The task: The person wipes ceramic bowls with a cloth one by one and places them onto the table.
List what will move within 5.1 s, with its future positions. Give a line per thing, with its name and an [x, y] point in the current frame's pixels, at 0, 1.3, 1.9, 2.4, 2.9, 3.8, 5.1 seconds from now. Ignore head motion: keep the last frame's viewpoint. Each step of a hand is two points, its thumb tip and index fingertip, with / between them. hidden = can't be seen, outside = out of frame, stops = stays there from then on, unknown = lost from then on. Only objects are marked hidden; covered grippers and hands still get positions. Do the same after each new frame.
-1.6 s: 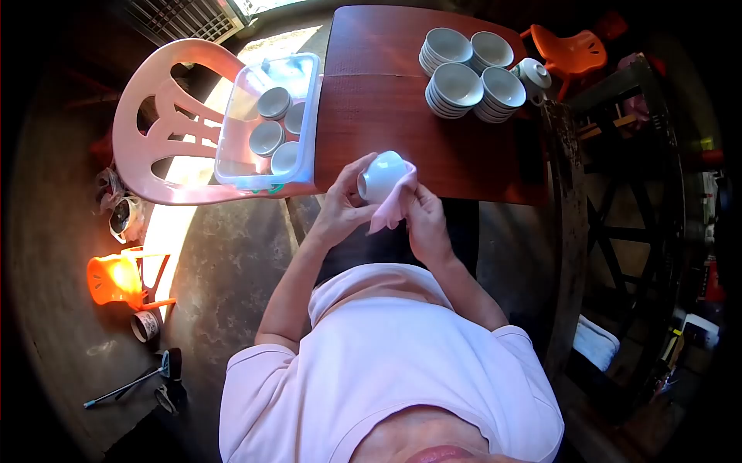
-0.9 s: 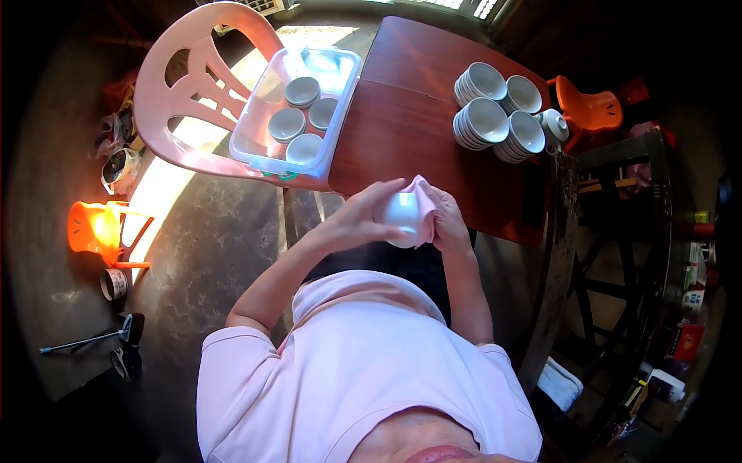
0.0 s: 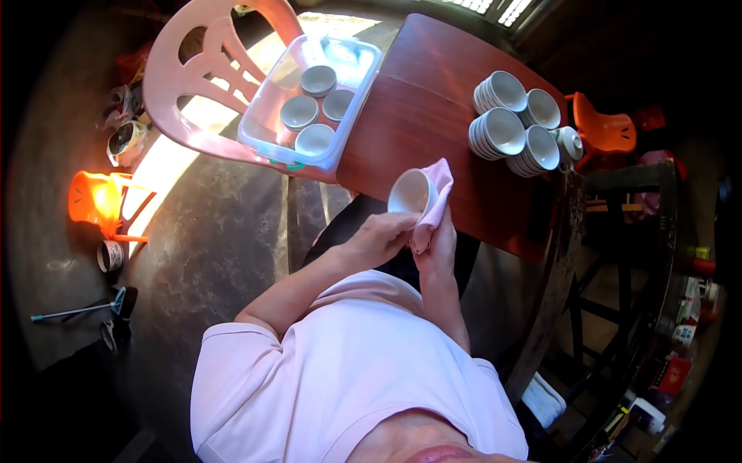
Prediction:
pink cloth: [435, 203] [450, 252] [455, 256] [463, 235] [467, 252] [463, 258] [432, 180]
white ceramic bowl: [412, 197] [340, 101] stops
white ceramic bowl: [503, 131] [503, 131] [503, 131] [503, 131] [503, 131] [503, 131] [434, 136]
stack of white bowls: [492, 135] [492, 135] [492, 135] [492, 135] [492, 135] [492, 135] [432, 145]
left hand: [410, 237]/[426, 221] [337, 122]/[341, 123] [338, 119]/[347, 119] [526, 390]/[575, 386] [578, 450]/[629, 454] [574, 457]/[596, 461] [406, 120]/[426, 122]
right hand: [452, 199]/[429, 188] [464, 243]/[449, 244] [477, 257]/[459, 239] [484, 253]/[475, 235] [489, 255]/[479, 241] [472, 255]/[458, 252] [454, 173]/[447, 161]

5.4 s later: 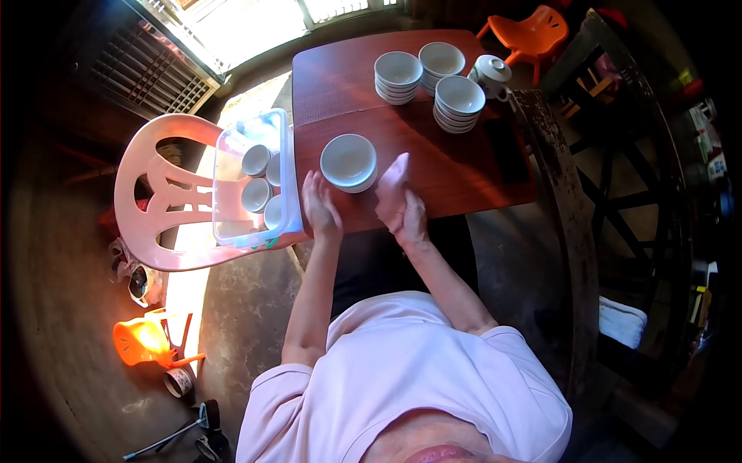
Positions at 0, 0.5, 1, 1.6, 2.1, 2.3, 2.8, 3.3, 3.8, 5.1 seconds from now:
pink cloth: [393, 189] [421, 225] [451, 234] [372, 265] [402, 282] [410, 303] [389, 308] [398, 296] [401, 285] [379, 284]
white ceramic bowl: [348, 160] [355, 166] [349, 166] [379, 286] [383, 282] [377, 301] [366, 305] [372, 294] [375, 288] [365, 297]
left hand: [309, 182]/[316, 172] [381, 211]/[379, 192] [353, 184]/[350, 179] [364, 303]/[363, 297] [392, 305]/[392, 294] [377, 325]/[382, 306] [347, 314]/[363, 279] [383, 323]/[382, 305] [366, 312]/[372, 293] [346, 305]/[356, 280]
right hand: [409, 185]/[394, 180] [445, 216]/[423, 212] [482, 232]/[461, 219] [373, 278]/[371, 271] [388, 255]/[377, 265] [382, 293]/[373, 276] [380, 294]/[358, 284] [369, 276]/[360, 276] [397, 268]/[378, 261] [360, 268]/[344, 264]

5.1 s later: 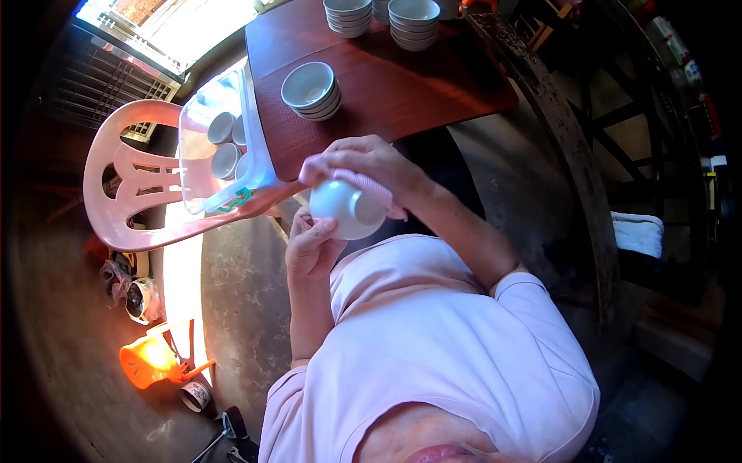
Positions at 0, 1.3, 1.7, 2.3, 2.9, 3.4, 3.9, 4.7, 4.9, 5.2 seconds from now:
pink cloth: [359, 183] [365, 193] [382, 170] [351, 192] [347, 188] [332, 191] [365, 189] [390, 206] [397, 188] [386, 194]
white ceramic bowl: [347, 208] [350, 214] [343, 182] [321, 201] [310, 187] [309, 183] [313, 184] [363, 209] [368, 201] [350, 206]
left hand: [325, 222]/[334, 193] [331, 224]/[341, 193] [346, 224]/[342, 192] [273, 215]/[296, 180] [314, 219]/[312, 188] [293, 199]/[301, 175] [310, 206]/[312, 182] [364, 241]/[364, 229] [375, 243]/[375, 226] [349, 234]/[354, 214]
right hand: [330, 162]/[314, 170] [331, 173]/[317, 181] [347, 150]/[325, 152] [332, 161]/[306, 157] [337, 172]/[314, 151] [341, 204]/[329, 183] [356, 197]/[345, 172] [342, 171]/[352, 183] [350, 155]/[359, 174] [345, 212]/[331, 182]

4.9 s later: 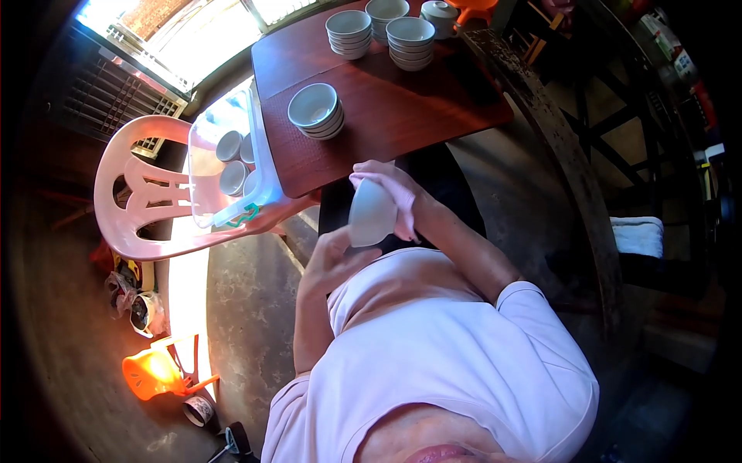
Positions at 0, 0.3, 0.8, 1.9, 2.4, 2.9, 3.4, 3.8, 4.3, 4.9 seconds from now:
pink cloth: [398, 200] [388, 206] [399, 209] [376, 218] [377, 211] [329, 225] [348, 236] [358, 229] [332, 235] [356, 240]
white ceramic bowl: [371, 213] [354, 217] [359, 214] [339, 218] [353, 225] [303, 206] [323, 224] [330, 231] [308, 210] [336, 232]
left hand: [378, 252]/[378, 236] [353, 243]/[358, 224] [364, 253]/[364, 232] [343, 243]/[346, 214] [350, 237]/[358, 213] [306, 223]/[316, 200] [341, 237]/[343, 225] [324, 228]/[338, 205] [292, 214]/[307, 193] [349, 247]/[349, 237]
right hand: [353, 170]/[362, 188] [349, 222]/[336, 195] [353, 181]/[342, 178] [336, 205]/[329, 196] [334, 191]/[326, 195] [315, 208]/[307, 176] [322, 209]/[314, 212] [322, 196]/[310, 200] [321, 219]/[308, 204] [330, 217]/[323, 207]

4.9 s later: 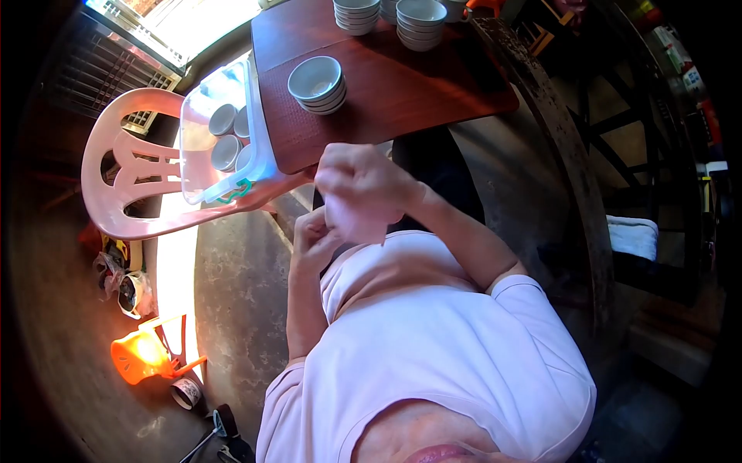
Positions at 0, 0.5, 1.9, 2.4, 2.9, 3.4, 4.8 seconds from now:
pink cloth: [357, 220] [328, 218] [328, 224] [318, 241] [306, 239] [311, 226] [321, 205]
white ceramic bowl: [335, 211] [301, 180] [315, 201] [312, 195] [311, 191] [302, 183] [305, 182]
left hand: [348, 227]/[349, 217] [285, 189]/[305, 164] [283, 183]/[315, 172] [290, 184]/[315, 164] [303, 189]/[310, 166] [290, 209]/[285, 168] [297, 188]/[299, 169]
right hand: [330, 194]/[323, 183] [318, 191]/[302, 166] [331, 253]/[309, 210] [323, 237]/[313, 218] [322, 229]/[316, 221] [319, 224]/[310, 212] [315, 183]/[306, 201]

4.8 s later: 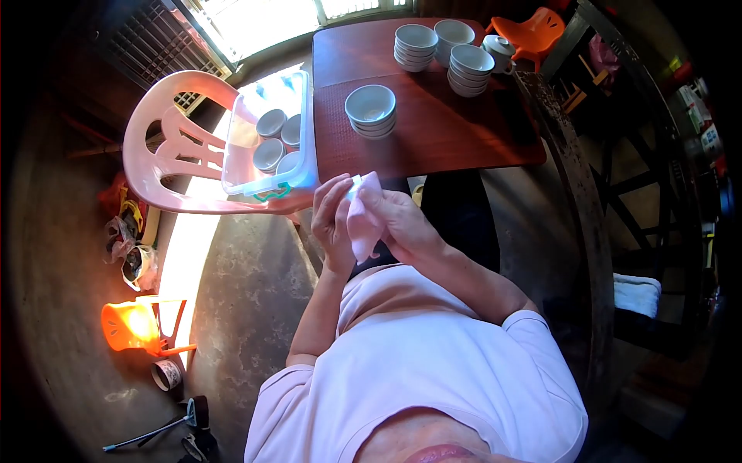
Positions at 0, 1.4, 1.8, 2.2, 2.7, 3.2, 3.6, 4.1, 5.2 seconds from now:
pink cloth: [365, 218] [358, 247] [349, 231] [370, 199] [375, 207] [393, 199] [418, 152] [413, 213] [394, 196]
white ceramic bowl: [354, 194] [352, 201] [350, 197] [349, 185] [352, 196] [372, 211] [379, 204] [391, 217] [375, 186]
left hand: [345, 198]/[350, 182] [319, 188]/[340, 172] [319, 176]/[340, 171] [316, 191]/[347, 174] [355, 210]/[346, 177] [387, 239]/[365, 185] [352, 222]/[358, 198] [394, 244]/[396, 230] [386, 221]/[388, 198]
right hand: [365, 196]/[352, 211] [358, 225]/[348, 224] [350, 240]/[345, 222] [363, 215]/[358, 209] [374, 194]/[358, 196] [395, 178]/[377, 182] [428, 159]/[416, 152] [393, 186]/[378, 190] [407, 176]/[381, 175]

